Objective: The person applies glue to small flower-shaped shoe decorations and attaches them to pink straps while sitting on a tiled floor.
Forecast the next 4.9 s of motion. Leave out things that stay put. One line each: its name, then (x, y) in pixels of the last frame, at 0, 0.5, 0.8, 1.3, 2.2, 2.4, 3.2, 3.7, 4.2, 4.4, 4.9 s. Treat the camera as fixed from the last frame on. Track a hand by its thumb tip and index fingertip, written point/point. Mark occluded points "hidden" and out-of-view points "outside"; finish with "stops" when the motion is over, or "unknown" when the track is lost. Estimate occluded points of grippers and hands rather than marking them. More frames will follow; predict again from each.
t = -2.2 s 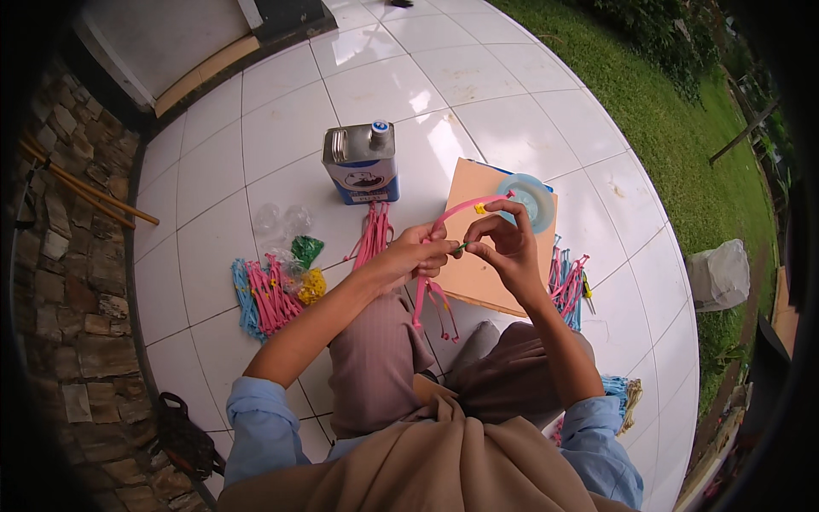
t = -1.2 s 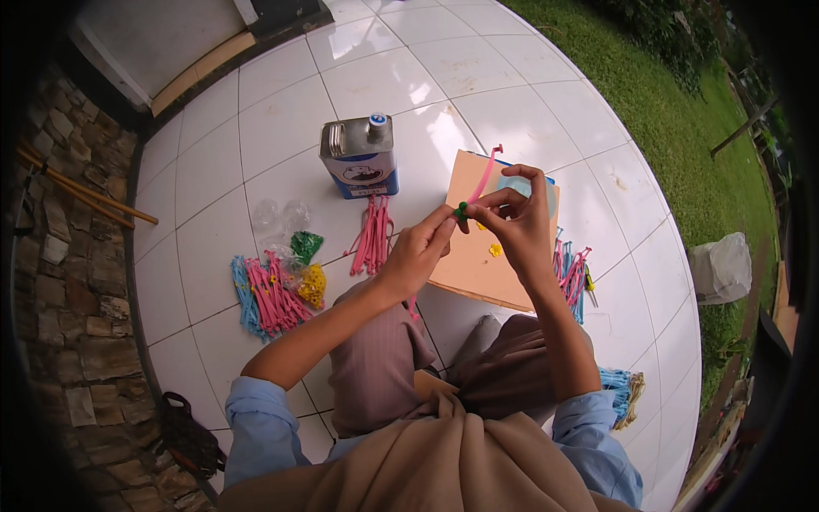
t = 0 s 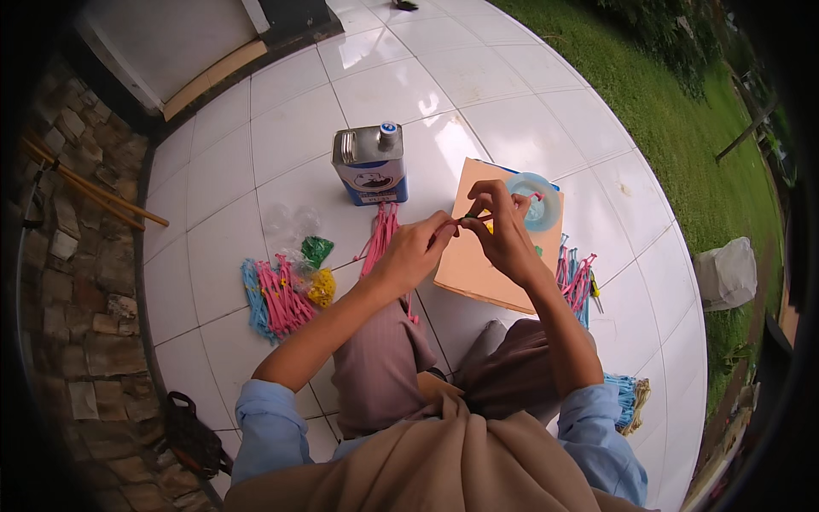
pair of pink straps: (450, 227) (300, 182) (285, 275) hidden hidden hidden hidden hidden hidden hidden hidden
pair of pink straps: hidden hidden hidden (363, 236) (355, 204) (393, 181) (422, 183) (459, 219) (457, 233) (460, 245) (438, 219)
left hand: (449, 228)/(444, 226) (304, 167)/(282, 153) (261, 243)/(255, 248) (330, 243)/(325, 238) (352, 214)/(320, 187) (385, 178)/(384, 154) (409, 160)/(433, 168) (456, 212)/(453, 235) (474, 217)/(469, 246) (476, 233)/(473, 248) (443, 178)/(455, 211)
right hand: (467, 221)/(468, 195) (339, 190)/(343, 144) (287, 277)/(286, 254) (363, 238)/(365, 227) (376, 201)/(391, 164) (398, 200)/(407, 117) (538, 206)/(578, 169) (561, 196)/(582, 148) (574, 199)/(593, 170) (576, 201)/(597, 171) (527, 229)/(540, 201)

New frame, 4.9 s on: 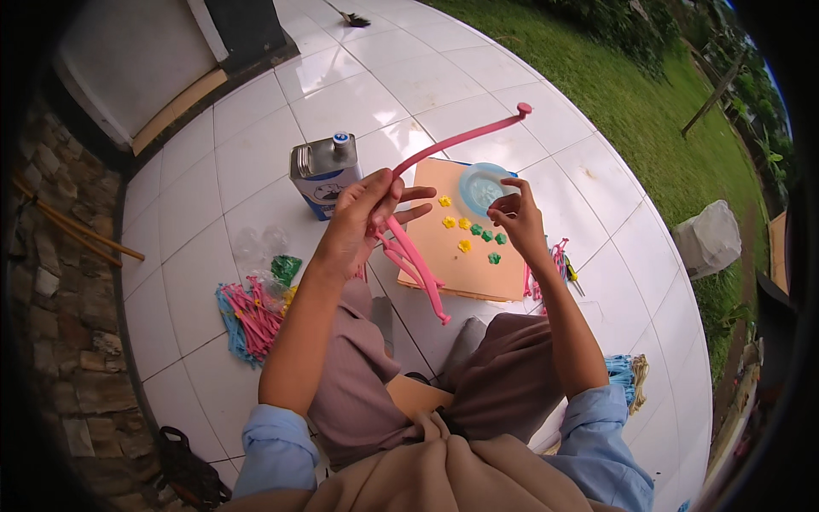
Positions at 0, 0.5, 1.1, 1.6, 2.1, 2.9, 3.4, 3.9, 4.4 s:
pair of pink straps: (386, 209) (398, 212) (415, 220) (436, 213) (446, 208) (449, 208) (397, 185) (389, 201) (387, 233)
green flower decoration: (494, 259) (496, 254) (463, 236) (484, 210) (467, 197) (466, 201) (424, 147) hidden hidden
left hand: (386, 168)/(402, 198) (412, 182)/(415, 203) (465, 224)/(432, 220) (457, 201)/(449, 217) (456, 199)/(457, 202) (457, 208)/(449, 205) (404, 170)/(403, 162) (354, 197)/(366, 168) (373, 239)/(379, 213)
right hand: (489, 218)/(498, 189) (488, 261)/(490, 236) (461, 251)/(487, 199) (483, 217)/(517, 185) (478, 194)/(512, 173) (471, 206)/(479, 183) (475, 204)/(488, 173) (402, 220)/(415, 181) (464, 221)/(491, 167)

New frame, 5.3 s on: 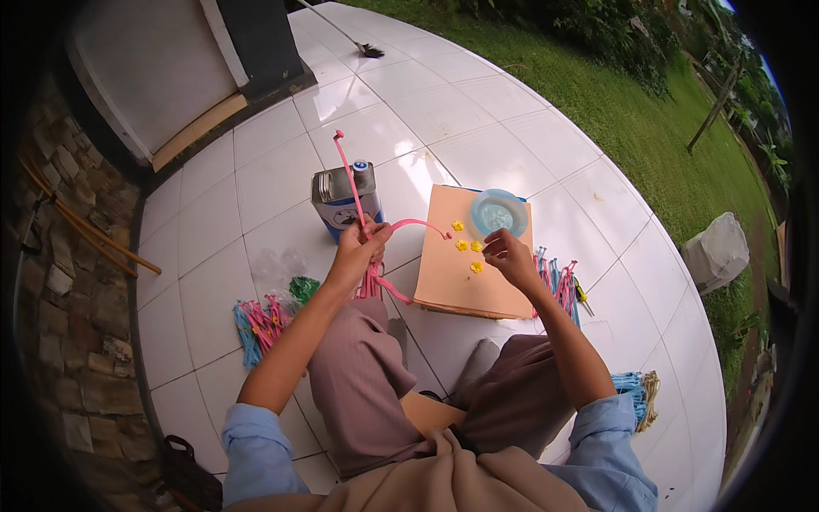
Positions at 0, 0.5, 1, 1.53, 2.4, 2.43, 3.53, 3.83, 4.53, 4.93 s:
pair of pink straps: (371, 237) (379, 239) (399, 244) (402, 235) (415, 239) (415, 239) (397, 229) (337, 222) (274, 321) (274, 324)
yellow flower decoration: (476, 266) (453, 248) (427, 253) (459, 219) (438, 223) (439, 223) (418, 213) (349, 265) (275, 322) (278, 322)
left hand: (391, 228)/(368, 234) (402, 235)/(377, 242) (423, 242)/(394, 247) (414, 232)/(409, 236) (428, 240)/(418, 241) (427, 241)/(417, 242) (411, 224)/(397, 232) (342, 229)/(331, 215) (267, 307)/(259, 298) (355, 278)/(350, 269)
right hand: (486, 258)/(491, 237) (454, 260)/(459, 229) (434, 266)/(443, 237) (465, 218)/(493, 195) (442, 224)/(474, 205) (442, 224)/(474, 205) (437, 206)/(462, 176) (397, 182)/(405, 157) (289, 329)/(278, 315) (384, 273)/(390, 267)

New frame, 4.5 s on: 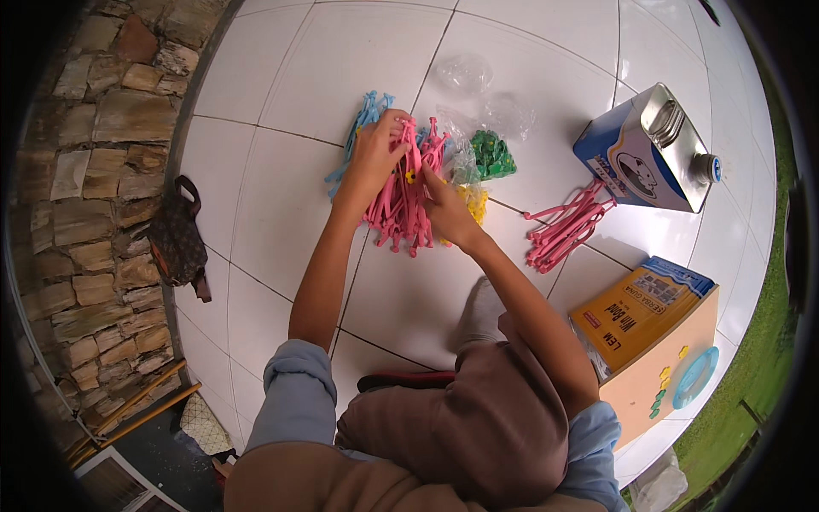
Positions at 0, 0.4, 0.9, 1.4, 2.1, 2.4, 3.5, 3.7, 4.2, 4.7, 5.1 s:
pair of pink straps: hidden (567, 220) (585, 225) (726, 406) (671, 505) (692, 458) (651, 494) (666, 475) (660, 391) (668, 401) (679, 406)
yellow flower decoration: (664, 374) (664, 374) (664, 374) (664, 374) (664, 374) (664, 374) (664, 374) (664, 374) (664, 374) (664, 374) (673, 395)
left hand: (418, 152)/(416, 128) (551, 217)/(557, 201) (573, 224)/(608, 214) (710, 351)/(724, 336) (692, 466)/(687, 451) (733, 403)/(727, 402) (640, 492)/(644, 477) (675, 464)/(657, 458) (671, 375)/(664, 361) (681, 384)/(677, 374) (683, 391)/(676, 380)
right hand: (421, 198)/(421, 162) (574, 234)/(583, 232) (589, 243)/(609, 237) unknown

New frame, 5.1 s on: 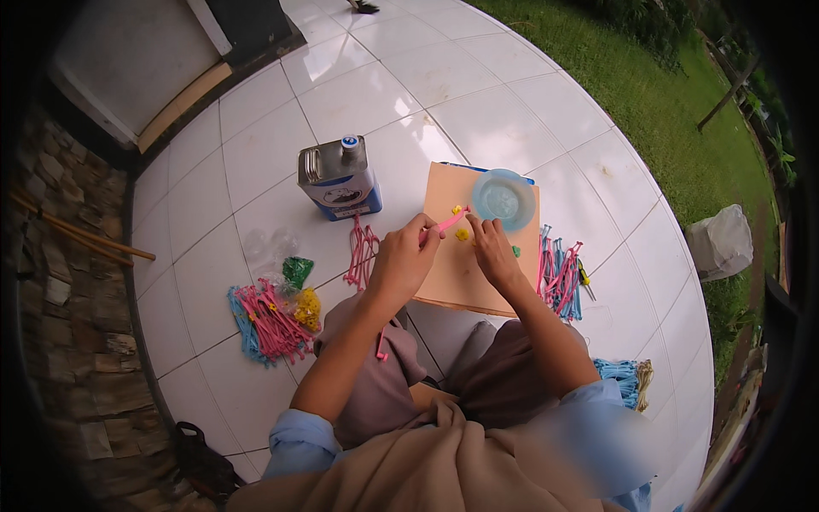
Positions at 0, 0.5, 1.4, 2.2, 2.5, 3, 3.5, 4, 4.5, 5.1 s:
pair of pink straps: (420, 238) (419, 227) (427, 230) (416, 227) (427, 231) (432, 228) (448, 225) (453, 223) (455, 225) (391, 205)
green flower decoration: hidden hidden hidden (491, 244) (468, 238) (470, 235) (473, 214) (467, 214) (469, 221) (405, 167)
left hand: (436, 228)/(432, 232) (447, 219)/(443, 216) (461, 236)/(457, 227) (433, 207)/(428, 224) (460, 226)/(437, 236) (463, 222)/(456, 233) (455, 224)/(458, 225) (462, 225)/(456, 226) (462, 230)/(459, 223) (394, 189)/(421, 167)
right hand: (482, 245)/(473, 214) (466, 247)/(475, 204) (479, 223)/(491, 208) (492, 250)/(493, 233) (469, 251)/(483, 221) (479, 239)/(495, 223) (483, 211)/(518, 195) (472, 218)/(510, 200) (479, 222)/(481, 191) (458, 219)/(469, 181)

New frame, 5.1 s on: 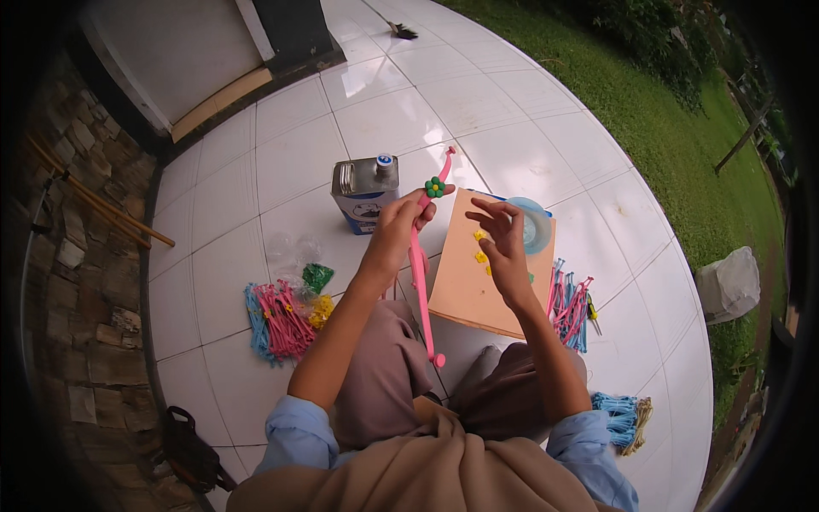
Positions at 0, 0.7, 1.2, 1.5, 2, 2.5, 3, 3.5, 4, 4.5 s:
pair of pink straps: (417, 220) (395, 247) (403, 233) (406, 246) (398, 242) (400, 239) (416, 230) (431, 244) (438, 244) (434, 231)
yellow flower decoration: (489, 270) (489, 270) (489, 270) (489, 270) (489, 270) (489, 270) (484, 254) (472, 255) (464, 257) (465, 240)
left hand: (422, 206)/(447, 189) (384, 249)/(407, 210) (410, 246)/(401, 225) (415, 254)/(406, 240) (391, 216)/(401, 229) (420, 237)/(400, 238) (438, 238)/(429, 233) (459, 260)/(453, 244) (463, 262)/(453, 250) (461, 244)/(431, 244)
right hand: (476, 239)/(488, 206) (407, 222)/(404, 215) (524, 228)/(489, 204) (501, 240)/(512, 219) (524, 238)/(543, 221) (496, 275)/(497, 261) (485, 266)/(488, 250) (471, 265)/(490, 241) (536, 227)/(561, 209) (526, 246)/(553, 227)

